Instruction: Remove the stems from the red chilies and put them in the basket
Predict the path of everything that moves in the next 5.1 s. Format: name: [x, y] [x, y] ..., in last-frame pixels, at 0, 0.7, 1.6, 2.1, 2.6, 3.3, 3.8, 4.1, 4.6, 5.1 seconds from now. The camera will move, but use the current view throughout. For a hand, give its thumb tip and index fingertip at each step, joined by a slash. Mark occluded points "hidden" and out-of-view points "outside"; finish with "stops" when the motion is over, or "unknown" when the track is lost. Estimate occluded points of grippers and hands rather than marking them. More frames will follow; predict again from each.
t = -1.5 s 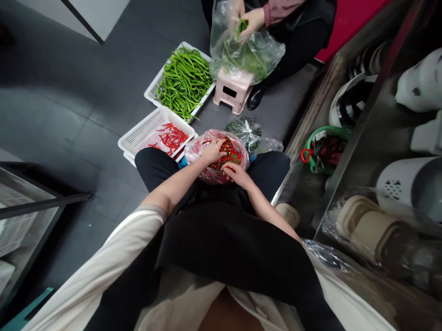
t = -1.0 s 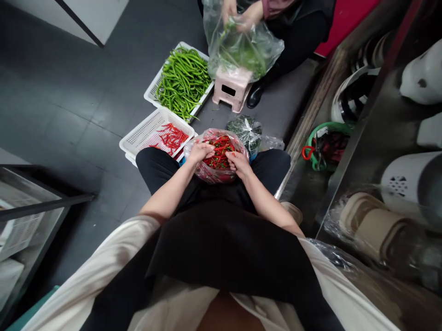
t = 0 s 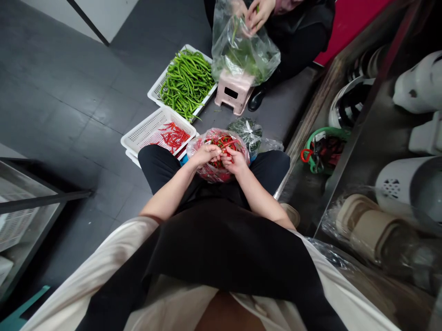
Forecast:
handful of red chilies: [225, 156] [220, 157] hidden hidden [238, 151] [231, 152] [228, 151] [227, 157] [183, 127] hidden
left hand: [223, 152]/[220, 156] [218, 145]/[215, 149] [222, 153]/[223, 155] [219, 151]/[218, 147] [217, 155]/[215, 156] [218, 156]/[215, 160] unknown
right hand: [224, 148]/[226, 151] [221, 157]/[220, 156] [224, 153]/[227, 159] [221, 146]/[227, 148] [231, 151]/[236, 153] [226, 156]/[228, 156] [219, 149]/[223, 152] [223, 147]/[229, 151] [174, 108]/[179, 119] [206, 160]/[212, 156]

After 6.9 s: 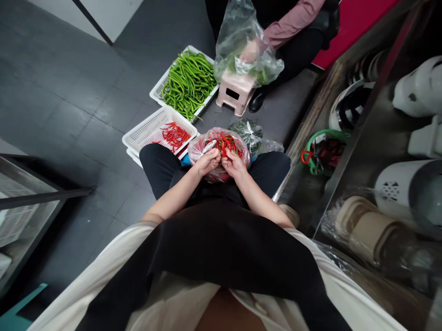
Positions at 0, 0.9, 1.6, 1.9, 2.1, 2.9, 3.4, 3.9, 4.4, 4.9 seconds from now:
handful of red chilies: [224, 150] [218, 152] [212, 154] [211, 156] [209, 154] [204, 152] [203, 154] [198, 150] [205, 144] [205, 156]
right hand: [223, 151]/[226, 150] [222, 150]/[221, 153] [218, 155]/[223, 163] [225, 145]/[226, 151] [220, 148]/[222, 155] [229, 154]/[232, 155] [226, 151]/[235, 143] [220, 155]/[219, 149] [216, 150]/[219, 152] unknown

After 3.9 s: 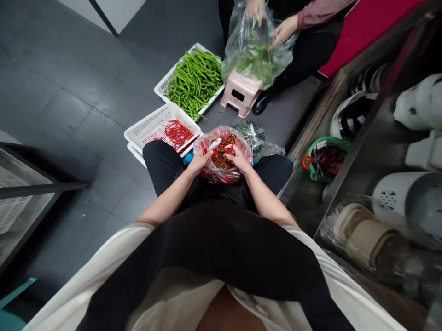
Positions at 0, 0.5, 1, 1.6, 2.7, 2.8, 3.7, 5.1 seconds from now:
handful of red chilies: [204, 149] [211, 144] [210, 156] hidden [219, 154] [212, 154] hidden hidden
left hand: [215, 151]/[212, 154] [224, 147]/[218, 147] [222, 153]/[216, 154] [229, 148]/[220, 153] unknown

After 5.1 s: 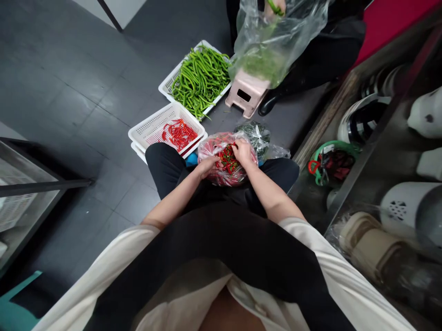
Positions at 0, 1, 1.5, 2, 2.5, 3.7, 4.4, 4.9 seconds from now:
left hand: [221, 159]/[221, 162] [233, 156]/[231, 159] [231, 156]/[229, 158] [233, 162]/[227, 166] [229, 150]/[224, 155] unknown
right hand: [234, 146]/[232, 146] [234, 156]/[236, 152] [230, 153]/[233, 155] [232, 157]/[234, 157] [226, 157]/[229, 164] [239, 153]/[236, 151] [238, 162]/[232, 157] [239, 150]/[239, 148]

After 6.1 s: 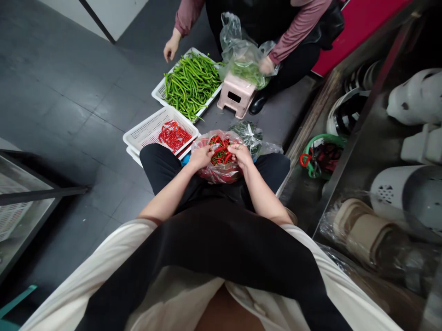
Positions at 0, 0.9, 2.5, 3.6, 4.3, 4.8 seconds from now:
handful of red chilies: [211, 150] [216, 151] [184, 125] hidden hidden hidden
handful of red chilies: hidden hidden hidden [233, 150] [220, 152] [215, 144]
left hand: [212, 152]/[212, 150] [216, 156]/[213, 155] [186, 126]/[185, 130] [218, 152]/[218, 153] [224, 150]/[220, 149] [223, 149]/[220, 146]
right hand: [224, 147]/[230, 150] [218, 155]/[217, 155] [227, 155]/[229, 153] [227, 152]/[228, 151] [226, 144]/[224, 147] [223, 144]/[224, 149]

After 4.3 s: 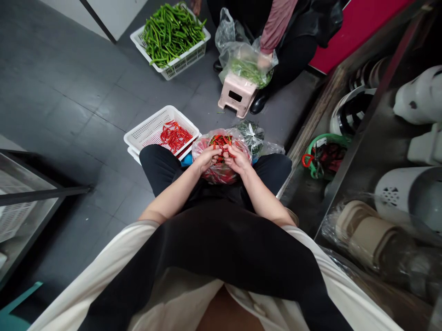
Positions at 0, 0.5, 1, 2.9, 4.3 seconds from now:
handful of red chilies: [220, 153] [215, 144] [215, 152] [216, 151] [210, 147]
left hand: [224, 151]/[220, 150] [223, 150]/[220, 147] [219, 145]/[214, 148] [222, 156]/[220, 156] [209, 138]/[213, 142]
right hand: [226, 145]/[224, 148] [223, 145]/[224, 150] [219, 150]/[223, 153] [221, 146]/[226, 150] [213, 156]/[218, 160]

